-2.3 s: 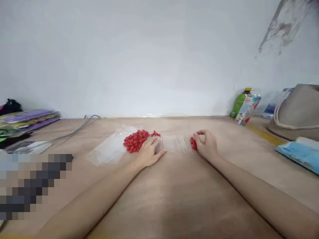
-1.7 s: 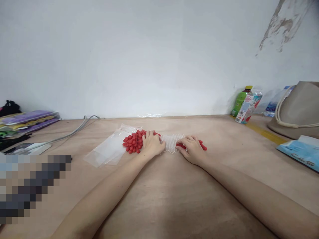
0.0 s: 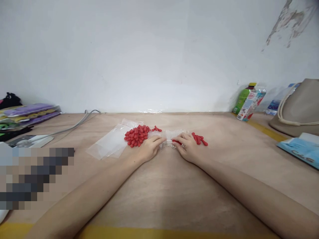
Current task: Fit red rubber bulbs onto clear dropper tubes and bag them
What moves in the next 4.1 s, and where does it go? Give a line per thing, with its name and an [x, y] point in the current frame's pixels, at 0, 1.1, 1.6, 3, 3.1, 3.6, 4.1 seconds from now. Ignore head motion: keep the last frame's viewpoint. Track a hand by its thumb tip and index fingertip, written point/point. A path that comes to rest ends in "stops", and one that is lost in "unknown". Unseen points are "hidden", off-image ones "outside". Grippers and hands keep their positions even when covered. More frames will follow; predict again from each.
right hand: [174, 142]/[172, 142] [175, 146]/[171, 145] [174, 144]/[172, 142] [178, 144]/[176, 143] [178, 143]/[176, 143] [176, 146]/[175, 147] [175, 144]/[173, 143]

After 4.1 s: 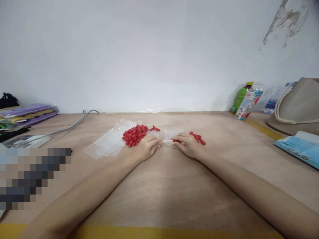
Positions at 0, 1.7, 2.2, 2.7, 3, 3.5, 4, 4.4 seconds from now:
red rubber bulb: [176, 141] [197, 130] stops
clear dropper tube: [166, 141] [202, 136] hidden hidden hidden hidden hidden hidden
red rubber bulb: hidden hidden hidden hidden [197, 132] [178, 138] [175, 142] [175, 144]
left hand: [160, 143]/[163, 142] [163, 149]/[162, 138] [153, 137]/[153, 134] [162, 136]/[157, 136] [162, 133]/[157, 134] [160, 142]/[163, 141] [162, 145]/[168, 142] [158, 146]/[170, 144]
right hand: [173, 143]/[171, 143] [198, 127]/[198, 125] [195, 133]/[196, 134] [194, 133]/[196, 135] [199, 126]/[200, 129] [178, 140]/[176, 138] [175, 144]/[171, 144] [175, 146]/[171, 147]

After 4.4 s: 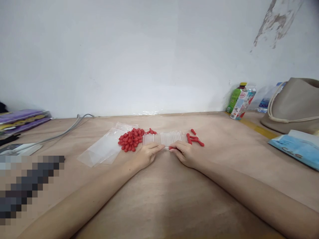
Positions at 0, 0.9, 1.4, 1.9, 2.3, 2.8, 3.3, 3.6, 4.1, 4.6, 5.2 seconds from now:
red rubber bulb: [172, 147] [174, 150] [174, 146] [206, 121] [199, 129] [198, 131] stops
clear dropper tube: [164, 148] [165, 151] [165, 148] [207, 131] hidden hidden hidden hidden hidden hidden hidden
red rubber bulb: hidden hidden hidden hidden hidden [194, 137] [197, 127] [201, 125] [182, 135] [172, 144] [172, 147]
clear dropper tube: hidden hidden hidden hidden hidden hidden hidden hidden [163, 134] [164, 145] [165, 147]
left hand: [155, 150]/[167, 147] [161, 152]/[162, 150] [163, 151]/[164, 148] [161, 148]/[163, 141] [160, 148]/[161, 144] [159, 148]/[159, 143] [159, 140]/[157, 140] [166, 137]/[159, 139] [162, 134]/[161, 136] [156, 147]/[162, 143] [154, 149]/[166, 146]
right hand: [172, 149]/[168, 150] [172, 152]/[171, 152] [170, 149]/[169, 146] [201, 120]/[202, 117] [196, 130]/[198, 129] [192, 136]/[194, 138] [198, 126]/[197, 132] [202, 124]/[201, 128] [183, 138]/[179, 137] [175, 146]/[168, 144] [172, 148]/[169, 149]

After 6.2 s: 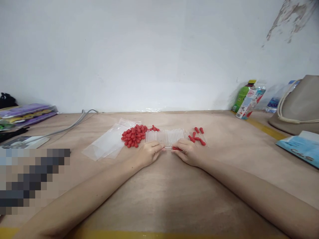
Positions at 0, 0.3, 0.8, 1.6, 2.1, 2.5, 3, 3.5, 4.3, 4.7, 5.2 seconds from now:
red rubber bulb: [175, 148] [174, 148] [198, 114] [196, 129] hidden hidden hidden [199, 130] stops
clear dropper tube: [167, 148] [167, 149] [191, 127] hidden hidden hidden hidden hidden hidden hidden hidden
red rubber bulb: [191, 139] [191, 139] [191, 139] [191, 139] [192, 138] [192, 129] [183, 135] [175, 144] [176, 145] stops
clear dropper tube: hidden hidden hidden hidden hidden hidden [163, 130] [165, 142] [167, 145] stops
left hand: [165, 149]/[166, 148] [165, 150]/[166, 149] [163, 145]/[164, 136] [162, 145]/[162, 141] [158, 139]/[155, 137] [159, 134]/[155, 133] [161, 131]/[159, 132] [160, 144]/[163, 143] [158, 146]/[166, 147] [159, 148]/[168, 149] [163, 147]/[164, 147]
right hand: [174, 150]/[172, 150] [173, 150]/[171, 150] [193, 118]/[194, 113] [195, 131]/[199, 133] [191, 135]/[196, 138] [191, 129]/[191, 130] [181, 137]/[180, 133] [174, 145]/[172, 144] [175, 147]/[173, 147] stops

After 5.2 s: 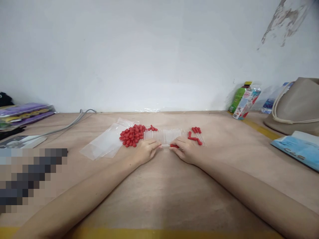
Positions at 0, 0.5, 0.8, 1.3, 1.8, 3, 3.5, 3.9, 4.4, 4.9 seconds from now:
red rubber bulb: [173, 146] [172, 146] [182, 131] [198, 123] hidden hidden hidden hidden hidden hidden
clear dropper tube: [164, 146] [164, 147] [171, 137] [202, 134] hidden hidden hidden hidden hidden hidden
red rubber bulb: [199, 141] [199, 141] [199, 141] [199, 141] [199, 142] [179, 154] [176, 145] [174, 138] [173, 139] [174, 141]
clear dropper tube: hidden hidden hidden hidden hidden [154, 136] [157, 135] [162, 139] [165, 140] [166, 141]
left hand: [161, 147]/[162, 146] [163, 148]/[164, 148] [163, 146]/[165, 141] [161, 143]/[161, 137] [160, 143]/[158, 137] [154, 139]/[152, 139] [154, 138]/[153, 139] [155, 140]/[155, 141] [152, 143]/[163, 139] [153, 143]/[165, 140]
right hand: [172, 147]/[171, 148] [171, 148]/[169, 148] [177, 131]/[177, 127] [196, 124]/[197, 124] [195, 131]/[198, 133] [184, 155]/[179, 152] [176, 146]/[174, 147] [174, 140]/[170, 138] [173, 142]/[170, 141] [173, 143]/[170, 143]

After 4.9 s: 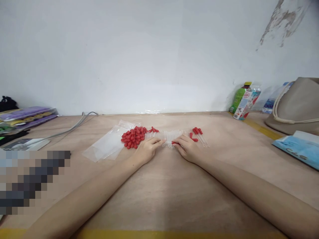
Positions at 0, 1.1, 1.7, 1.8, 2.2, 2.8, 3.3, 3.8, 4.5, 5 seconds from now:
red rubber bulb: [174, 143] [175, 144] [174, 147] [173, 147] [178, 134] [198, 128] hidden hidden hidden hidden
red rubber bulb: [195, 140] [195, 140] [195, 140] [195, 140] [195, 140] [195, 140] [192, 139] [174, 142] [175, 147] [176, 146]
clear dropper tube: hidden hidden hidden hidden hidden hidden hidden hidden [158, 137] [166, 145]
left hand: [155, 144]/[166, 141] [161, 145]/[165, 142] [161, 147]/[168, 146] [161, 147]/[168, 146] [167, 149]/[169, 142] [166, 148]/[164, 140] [165, 148]/[164, 140] [159, 141]/[155, 135] [155, 139]/[154, 140] [157, 147]/[164, 145]
right hand: [174, 144]/[171, 144] [173, 146]/[173, 146] [171, 149]/[171, 149] [171, 149]/[170, 149] [174, 136]/[175, 130] [195, 128]/[196, 127] [193, 141]/[197, 141] [175, 141]/[178, 142] [174, 149]/[172, 147] [176, 149]/[172, 147]

